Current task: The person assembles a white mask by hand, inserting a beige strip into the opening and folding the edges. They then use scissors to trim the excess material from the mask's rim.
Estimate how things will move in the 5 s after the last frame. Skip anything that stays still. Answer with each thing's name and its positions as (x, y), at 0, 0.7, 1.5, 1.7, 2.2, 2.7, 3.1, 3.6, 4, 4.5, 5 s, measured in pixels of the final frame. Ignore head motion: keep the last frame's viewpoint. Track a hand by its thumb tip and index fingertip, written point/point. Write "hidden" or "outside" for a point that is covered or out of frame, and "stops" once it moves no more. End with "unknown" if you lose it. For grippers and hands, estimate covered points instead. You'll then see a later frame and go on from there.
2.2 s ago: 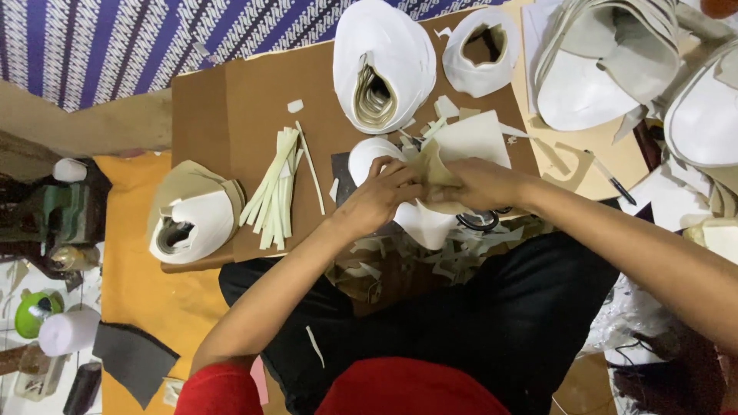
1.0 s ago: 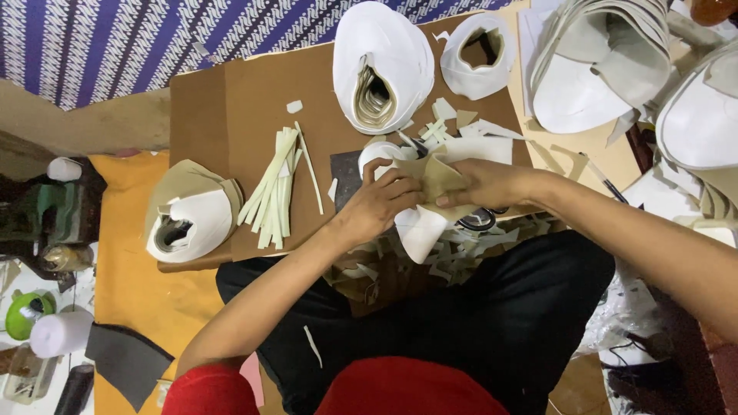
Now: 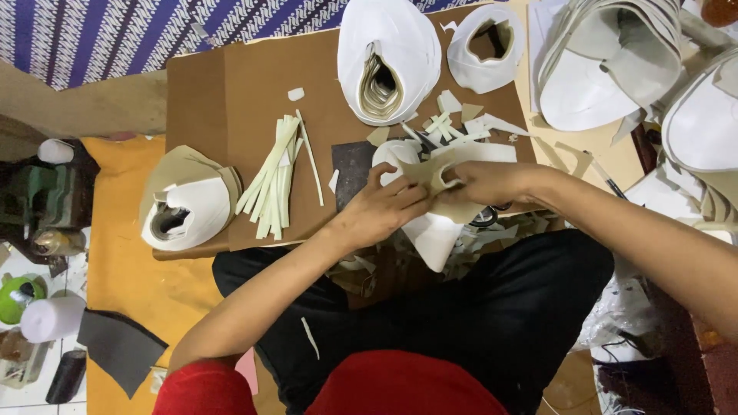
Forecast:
white shoe-shaped mask piece with beige lining: (441, 191) (459, 201) (445, 198) (445, 199) (436, 202) (448, 206) (455, 200) (448, 179) (442, 194) (444, 205) (446, 195)
left hand: (420, 197)/(425, 206) (450, 212)/(445, 205) (436, 197)/(436, 195) (447, 212)/(442, 198) (438, 223)/(426, 213) (448, 223)/(446, 210) (428, 203)/(435, 205) (431, 187)/(427, 187) (424, 193)/(426, 194) (442, 211)/(441, 202) (396, 176)/(411, 165)
right hand: (437, 191)/(443, 190) (440, 203)/(450, 195) (443, 191)/(464, 194) (443, 198)/(460, 207) (435, 219)/(443, 213) (452, 208)/(462, 221) (482, 181)/(483, 194) (439, 202)/(460, 181) (425, 189)/(449, 195) (446, 194)/(459, 198) (592, 52)/(471, 133)

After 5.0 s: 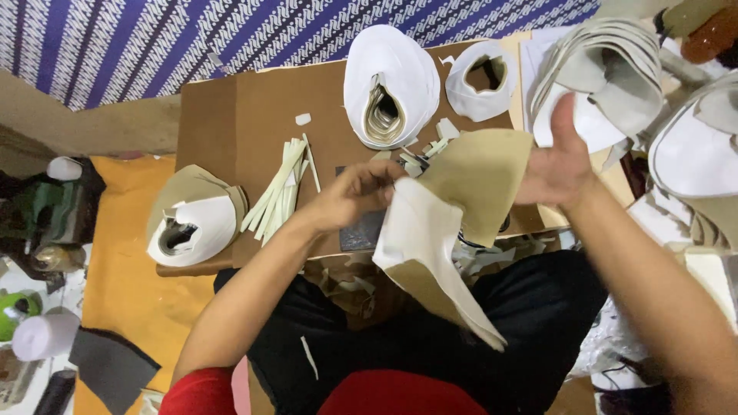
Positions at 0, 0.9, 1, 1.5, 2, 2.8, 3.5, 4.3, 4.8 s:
white shoe-shaped mask piece with beige lining: (447, 214) (446, 210) (449, 208) (445, 200) (452, 214) (421, 182) (459, 205) (487, 262) (498, 282)
left hand: (400, 196)/(414, 187) (423, 220)/(414, 218) (421, 220)/(415, 218) (421, 212)/(418, 218) (436, 245)/(440, 210) (400, 177)/(400, 175) (427, 213)/(433, 208) (418, 258)/(378, 265) (422, 251)/(415, 250)
right hand: (578, 91)/(470, 158) (416, 215)/(444, 204) (418, 210)/(436, 207) (429, 209)/(460, 196) (438, 205)/(450, 204) (441, 229)/(439, 240) (476, 190)/(460, 166) (475, 241)/(467, 218) (469, 273)/(463, 248)

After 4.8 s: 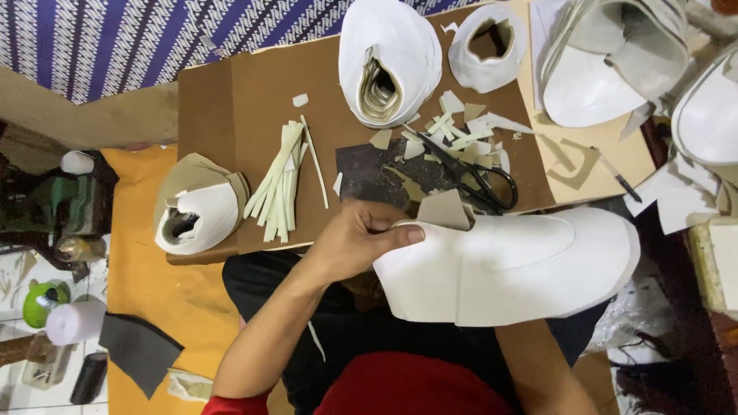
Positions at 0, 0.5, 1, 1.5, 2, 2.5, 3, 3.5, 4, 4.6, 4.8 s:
white shoe-shaped mask piece with beige lining: (503, 265) (501, 267) (493, 234) (486, 228) (462, 203) (464, 205) (459, 206) (481, 207) (491, 204) (483, 201) (462, 182)
left hand: (420, 237)/(414, 236) (423, 227)/(414, 224) (405, 227)/(392, 235) (397, 240)/(387, 248) (441, 221)/(427, 216) (444, 220)/(420, 212) (438, 214)/(423, 207) (409, 218)/(402, 226) (416, 218)/(410, 211) (428, 206)/(416, 213) (414, 195)/(397, 214)
right hand: (475, 256)/(468, 230) (471, 264)/(466, 237) (457, 234)/(453, 194) (459, 249)/(455, 204) (435, 252)/(454, 216) (438, 237)/(436, 200) (442, 218)/(429, 193) (446, 216)/(449, 187) (458, 216)/(468, 180) (443, 217)/(457, 187) (453, 226)/(462, 203)

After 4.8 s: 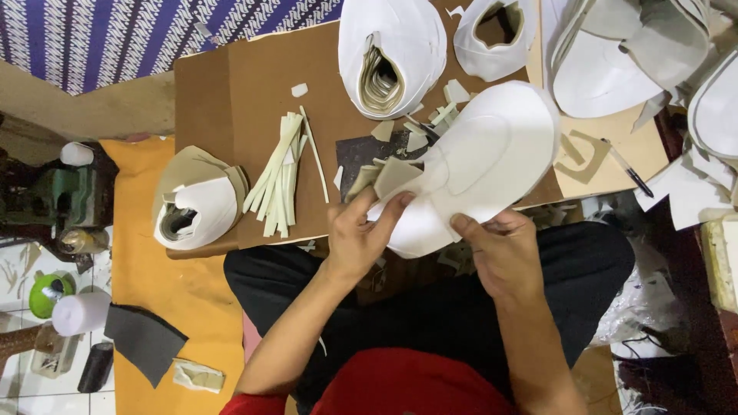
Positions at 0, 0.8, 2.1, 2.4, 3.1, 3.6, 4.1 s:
white shoe-shaped mask piece with beige lining: (464, 173) (465, 180) (416, 209) (389, 195) (429, 229) (426, 226) (448, 212)
left hand: (413, 188)/(395, 207) (427, 226)/(382, 231) (378, 152)/(388, 172) (362, 153)/(361, 177) (421, 226)/(381, 235) (416, 226)/(388, 247) (420, 248)/(407, 248)
right hand: (454, 219)/(464, 195) (466, 170)/(476, 161) (411, 249)/(415, 212) (408, 242)/(400, 233) (470, 188)/(455, 195) (454, 206)/(442, 209) (500, 181)/(452, 166)

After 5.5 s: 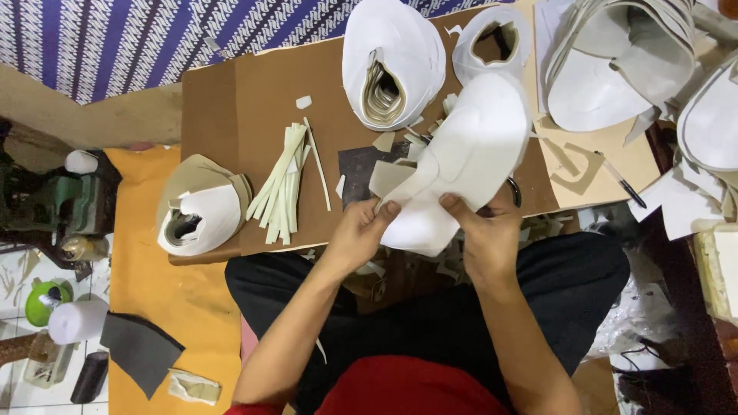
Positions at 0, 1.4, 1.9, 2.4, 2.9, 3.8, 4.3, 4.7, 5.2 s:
white shoe-shaped mask piece with beige lining: (457, 166) (426, 214) (428, 228) (422, 235) (420, 233) (363, 173) (370, 199) (361, 178) (384, 177)
left hand: (392, 202)/(388, 229) (415, 225)/(382, 233) (421, 226)/(397, 209) (416, 236)/(390, 186) (418, 231)/(391, 182) (359, 193)/(381, 177) (359, 202)/(367, 189) (370, 194)/(371, 171) (378, 191)/(382, 178)
right hand: (440, 187)/(461, 167) (427, 207)/(431, 206) (444, 190)/(444, 191) (438, 182)/(441, 186) (434, 203)/(438, 203) (397, 218)/(380, 208) (418, 222)/(371, 205) (396, 212)/(410, 174) (400, 201)/(407, 217)

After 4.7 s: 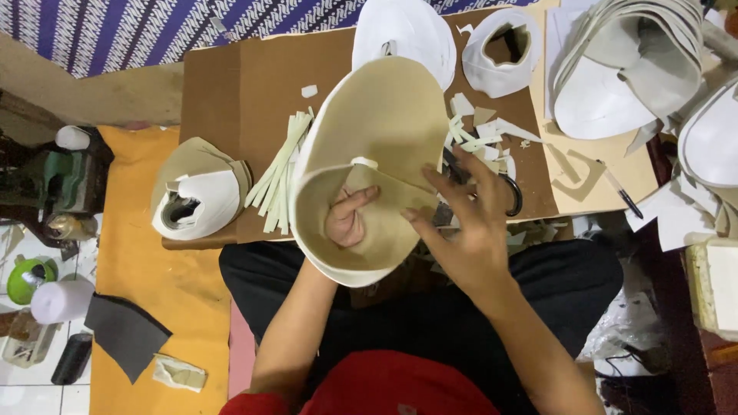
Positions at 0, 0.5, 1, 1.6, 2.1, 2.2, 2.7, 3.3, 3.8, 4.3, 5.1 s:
white shoe-shaped mask piece with beige lining: (371, 173) (393, 173) (397, 178) (377, 188) (367, 180) (364, 179) (363, 168) (382, 182) (388, 188) (397, 191) (396, 201)
black scissors: (473, 184) (473, 184) (473, 184) (470, 185) (468, 188) (471, 188) (477, 243) (450, 237) (455, 238) (461, 238) (464, 246)
left hand: (377, 189)/(379, 167) (383, 188)/(389, 175) (391, 187)/(392, 177) (364, 183)/(361, 166) (371, 171)/(358, 150) (372, 174)/(363, 154) (371, 164)/(354, 137) (375, 163)/(356, 140) (372, 165)/(358, 148) (355, 202)/(348, 186) (353, 204)/(349, 192)
right hand: (406, 209)/(424, 171) (411, 198)/(417, 215) (414, 206)/(409, 211) (455, 222)/(474, 200) (476, 210)/(488, 189) (477, 208)/(492, 194) (467, 267)/(475, 248) (455, 269)/(470, 238) (468, 273)/(478, 236) (465, 267)/(481, 239) (464, 282)/(483, 238)

